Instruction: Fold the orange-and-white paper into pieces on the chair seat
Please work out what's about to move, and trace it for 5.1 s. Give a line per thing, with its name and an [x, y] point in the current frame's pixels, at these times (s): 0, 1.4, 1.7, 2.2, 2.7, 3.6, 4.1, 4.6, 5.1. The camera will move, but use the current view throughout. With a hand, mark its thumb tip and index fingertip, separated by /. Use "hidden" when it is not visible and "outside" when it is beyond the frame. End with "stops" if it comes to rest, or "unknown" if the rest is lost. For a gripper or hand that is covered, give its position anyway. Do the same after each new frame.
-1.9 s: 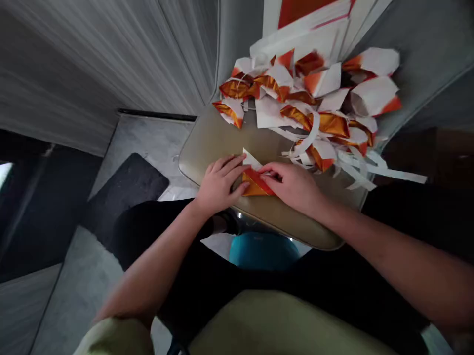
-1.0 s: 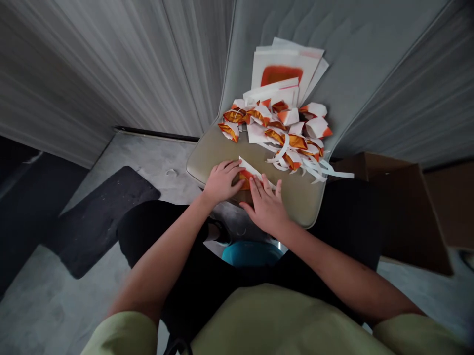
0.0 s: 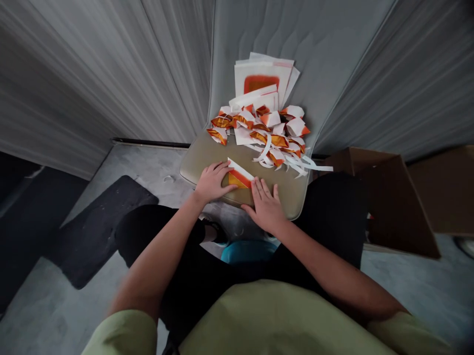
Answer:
left hand: [236, 185]/[233, 170] [236, 183]/[234, 165] [237, 183]/[235, 166] [236, 173]/[230, 162] [236, 173]/[230, 162] [228, 191]/[232, 187] [227, 182]/[228, 184] [226, 178]/[222, 187] [226, 177]/[216, 187]
right hand: [243, 203]/[253, 181] [238, 204]/[241, 181] [238, 204]/[243, 181] [238, 204]/[244, 181] [236, 204]/[241, 181] [246, 184]/[242, 181] [245, 180]/[246, 183] [244, 177]/[245, 180] [244, 177]/[244, 178]

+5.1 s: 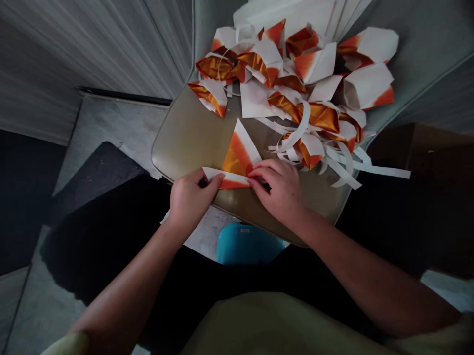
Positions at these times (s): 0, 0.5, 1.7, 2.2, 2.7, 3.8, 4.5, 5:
left hand: [221, 174]/[205, 192] [220, 175]/[204, 192] [219, 178]/[202, 195] [219, 177]/[202, 194] [240, 213]/[252, 209] [245, 213]/[250, 194] stops
right hand: [250, 177]/[249, 178] [259, 179]/[249, 176] [265, 184]/[264, 184] [266, 182]/[266, 186] [264, 179]/[265, 186] [267, 180]/[264, 185] [265, 180]/[262, 183] [253, 216]/[257, 186]

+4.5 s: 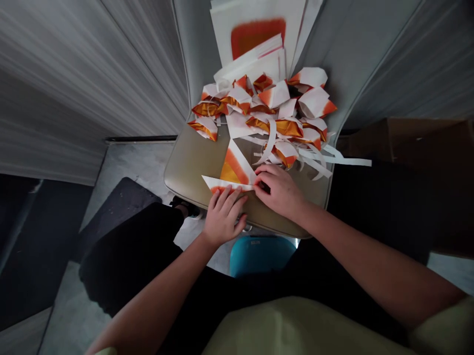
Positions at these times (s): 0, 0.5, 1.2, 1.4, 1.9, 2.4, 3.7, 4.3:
left hand: [244, 214]/[247, 198] [246, 213]/[248, 196] [248, 212]/[249, 195] [247, 212]/[249, 195] [246, 211]/[248, 195] [246, 212]/[248, 195] [217, 207]/[218, 190] [221, 188]/[214, 181]
right hand: [256, 183]/[254, 186] [251, 216]/[250, 190] [253, 206]/[256, 184] unknown

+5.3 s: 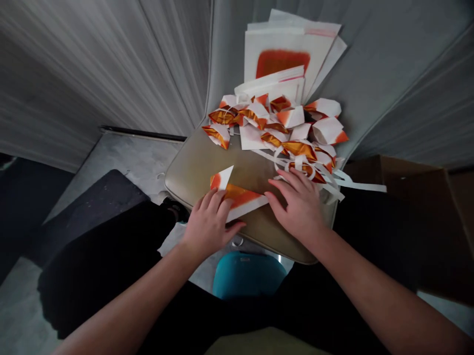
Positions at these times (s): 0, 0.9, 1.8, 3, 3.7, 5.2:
orange-and-white paper sheet: [235, 195] [236, 190] [240, 179] stops
left hand: [242, 220]/[230, 201] [236, 211]/[234, 206] [237, 198]/[241, 192] [236, 202]/[242, 183] [224, 212]/[234, 190] [232, 204]/[235, 191]
right hand: [268, 191]/[269, 182] [254, 208]/[245, 201] [260, 200]/[249, 191] [245, 211]/[238, 197] [245, 212]/[238, 195] [246, 211]/[238, 191]

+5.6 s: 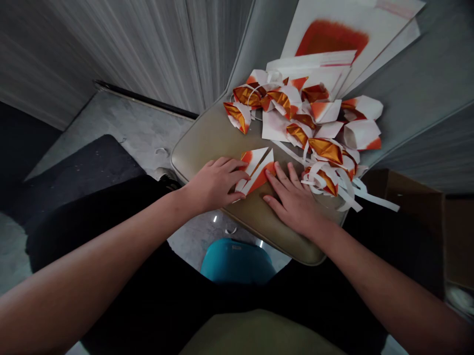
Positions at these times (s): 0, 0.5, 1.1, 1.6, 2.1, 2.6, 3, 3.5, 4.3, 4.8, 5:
left hand: [242, 195]/[246, 181] [244, 196]/[247, 183] [246, 191]/[246, 179] [247, 191]/[247, 176] [246, 191]/[247, 176] [246, 192]/[248, 177] [247, 188]/[250, 170] [243, 180]/[250, 165] [230, 176]/[239, 166] [240, 169]/[240, 156] [242, 170]/[242, 155]
right hand: [265, 195]/[265, 171] [261, 193]/[261, 169] [255, 193]/[254, 169] [253, 194]/[253, 168] [252, 194]/[255, 167] [254, 206]/[255, 177] [255, 202]/[256, 176] unknown

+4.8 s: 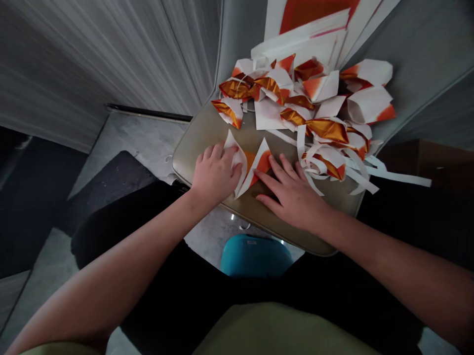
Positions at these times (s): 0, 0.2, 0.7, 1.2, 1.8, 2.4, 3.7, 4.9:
orange-and-white paper sheet: [247, 167] [249, 164] [244, 166] [241, 169] [241, 175] [239, 177] stops
left hand: [237, 164]/[236, 151] [239, 165]/[239, 149] [243, 171]/[239, 151] [236, 164]/[236, 158] [225, 167]/[240, 155] [234, 169]/[240, 156] [238, 170]/[237, 151] [222, 175]/[221, 161]
right hand: [259, 195]/[255, 171] [260, 188]/[257, 171] [252, 152]/[247, 135] [246, 158]/[241, 153] [251, 157]/[242, 160] [244, 159]/[242, 160] [244, 162]/[240, 157] [249, 158]/[246, 165]

